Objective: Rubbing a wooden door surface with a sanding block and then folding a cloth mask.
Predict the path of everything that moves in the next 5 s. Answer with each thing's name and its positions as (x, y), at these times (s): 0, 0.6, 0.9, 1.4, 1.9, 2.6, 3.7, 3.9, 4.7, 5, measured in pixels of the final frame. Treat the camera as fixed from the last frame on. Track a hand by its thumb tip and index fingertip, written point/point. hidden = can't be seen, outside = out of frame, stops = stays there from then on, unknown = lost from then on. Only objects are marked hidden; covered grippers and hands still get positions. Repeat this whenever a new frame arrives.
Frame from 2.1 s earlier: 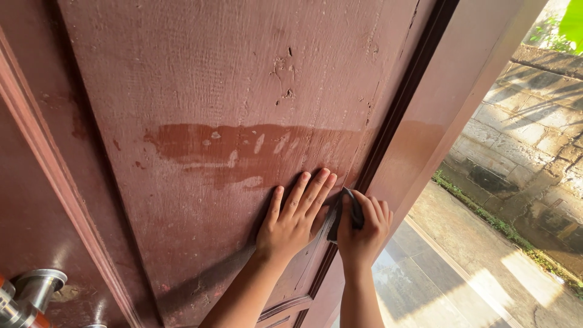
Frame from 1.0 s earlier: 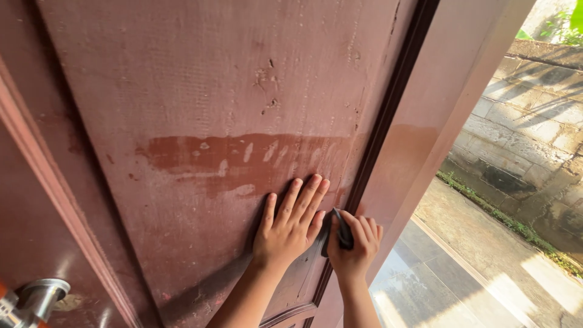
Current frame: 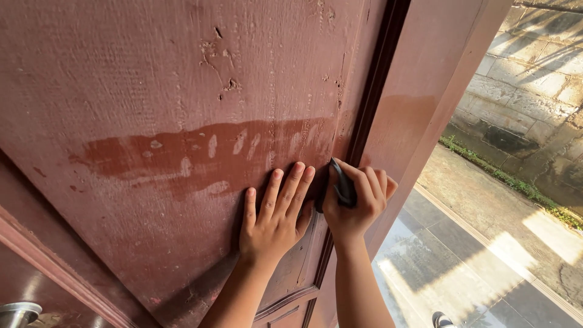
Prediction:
dark gray cloth: (341, 187) (329, 219) (328, 225) (334, 204) (336, 193) (330, 221) (340, 193) (338, 197) (333, 214) (334, 216)
left hand: (307, 198)/(309, 168) (308, 198)/(307, 168) (308, 199)/(307, 169) (308, 201)/(307, 170) (309, 202)/(307, 172) (309, 203)/(307, 172) (307, 218)/(306, 190) stops
right hand: (332, 168)/(337, 163) (323, 202)/(327, 196) (322, 210)/(327, 204) (325, 189)/(331, 182) (331, 178)/(335, 170) (325, 205)/(330, 198) (332, 175)/(337, 172) (332, 180)/(336, 177) (328, 199)/(332, 198) (328, 200)/(332, 200)

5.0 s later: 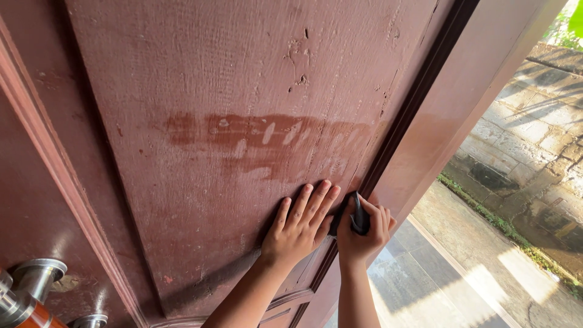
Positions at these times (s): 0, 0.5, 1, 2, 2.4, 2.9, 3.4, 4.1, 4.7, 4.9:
dark gray cloth: (356, 216) (369, 193) (372, 189) (365, 222) (371, 226) (367, 225) (384, 200) (387, 195) (395, 203) (399, 196)
left hand: (328, 214)/(335, 188) (328, 214)/(335, 187) (329, 213)/(336, 186) (332, 213)/(336, 185) (338, 229)/(352, 206) (334, 250)/(339, 225) (334, 242)/(345, 216) stops
right hand: (352, 200)/(357, 201) (363, 176)/(369, 174) (365, 174)/(373, 172) (362, 207)/(370, 211) (367, 212)/(376, 215) (364, 208)/(371, 211) (376, 183)/(385, 184) (381, 178)/(387, 182) (384, 197)/(387, 188) (391, 195)/(398, 181)

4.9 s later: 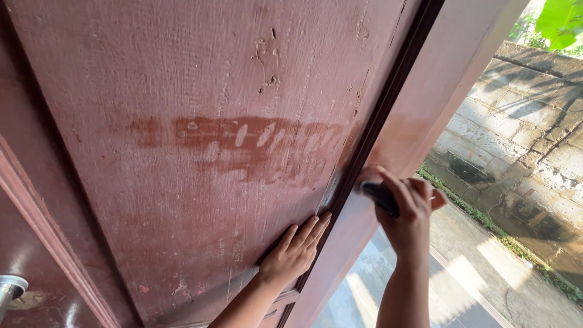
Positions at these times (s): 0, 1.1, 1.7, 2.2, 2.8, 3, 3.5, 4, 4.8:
dark gray cloth: (381, 197) (363, 209) (375, 175) (363, 202) (355, 230) (346, 254) (287, 308) outside outside
left hand: (317, 242)/(327, 217) (318, 241)/(329, 217) (318, 239)/(329, 216) (318, 238)/(329, 215) (313, 246)/(324, 221) (314, 267)/(322, 237) (284, 320)/(293, 262) outside/(254, 300) outside
right hand: (372, 196)/(379, 182) (368, 208)/(365, 193) (378, 167)/(378, 155) (364, 192)/(363, 183) (350, 228)/(346, 211) (346, 241)/(351, 229) (287, 306)/(292, 279) (255, 312)/(259, 280) (255, 322)/(238, 319)

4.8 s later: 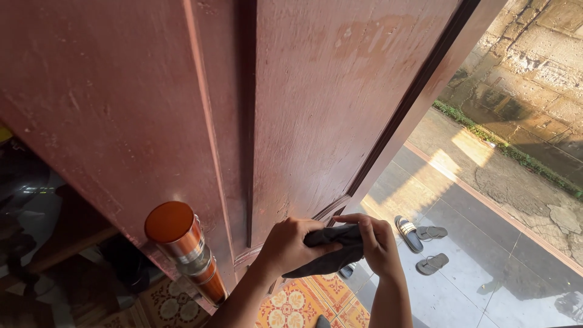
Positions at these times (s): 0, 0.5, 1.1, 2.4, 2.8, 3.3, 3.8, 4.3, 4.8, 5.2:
dark gray cloth: (332, 252) (314, 242) (314, 245) (315, 239) (315, 241) (314, 241) (316, 240) (322, 246) (319, 249) (316, 247)
left hand: (338, 250)/(328, 235) (326, 240)/(313, 229) (324, 246)/(313, 233) (326, 239)/(311, 230) (326, 241)/(310, 233) (324, 242)/(311, 232) (326, 247)/(312, 230) (325, 244)/(319, 229) (322, 239)/(316, 231) (325, 236)/(318, 229)
right hand: (362, 216)/(339, 221) (389, 211)/(375, 202) (350, 215)/(350, 210) (407, 214)/(408, 220) (385, 214)/(390, 199) (345, 222)/(348, 227) (342, 221)/(347, 222) (355, 217)/(343, 218) (352, 214)/(344, 221) (345, 208)/(341, 210)

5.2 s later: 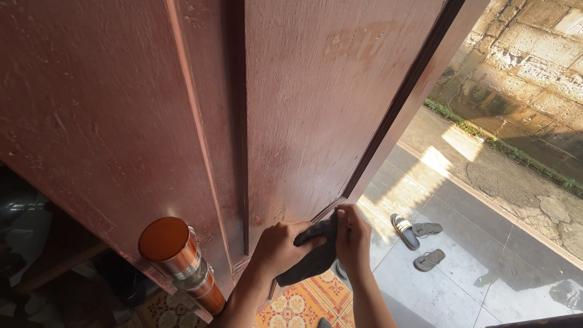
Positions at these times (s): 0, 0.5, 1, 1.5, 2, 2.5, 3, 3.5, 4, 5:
dark gray cloth: (315, 251) (317, 236) (329, 227) (337, 222) (338, 213) (350, 246) (347, 246) (330, 243) (358, 217) (332, 278)
left hand: (324, 240)/(316, 233) (322, 230)/(314, 221) (323, 213)/(319, 209) (333, 206)/(324, 204) (330, 201)/(324, 200) (356, 227)/(341, 196) (337, 225)/(339, 212) (329, 221)/(321, 197) (322, 203)/(320, 207) (354, 236)/(364, 234)
right hand: (342, 210)/(338, 213) (329, 218)/(332, 209) (342, 204)/(348, 200) (364, 196)/(359, 187) (355, 208)/(358, 206) (357, 214)/(357, 211) (370, 214)/(354, 202) (343, 229)/(337, 226) (387, 208)/(388, 205) (349, 256)/(346, 223)

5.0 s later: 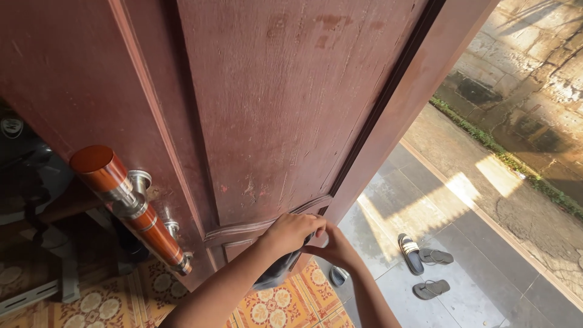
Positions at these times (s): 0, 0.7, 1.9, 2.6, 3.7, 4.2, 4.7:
dark gray cloth: (281, 267) (303, 256) (298, 266) (289, 273) (299, 249) (293, 256) (293, 259)
left hand: (307, 231)/(316, 231) (287, 239)/(298, 227) (300, 235)/(308, 225) (294, 242)/(296, 233) (293, 226)/(285, 224) (314, 221)/(308, 215) (305, 233)/(303, 226)
right hand: (305, 251)/(309, 219) (301, 244)/(302, 237) (304, 248)/(309, 230) (305, 243)/(308, 240) (329, 222)/(331, 219) (312, 246)/(311, 217) (314, 229)/(302, 221)

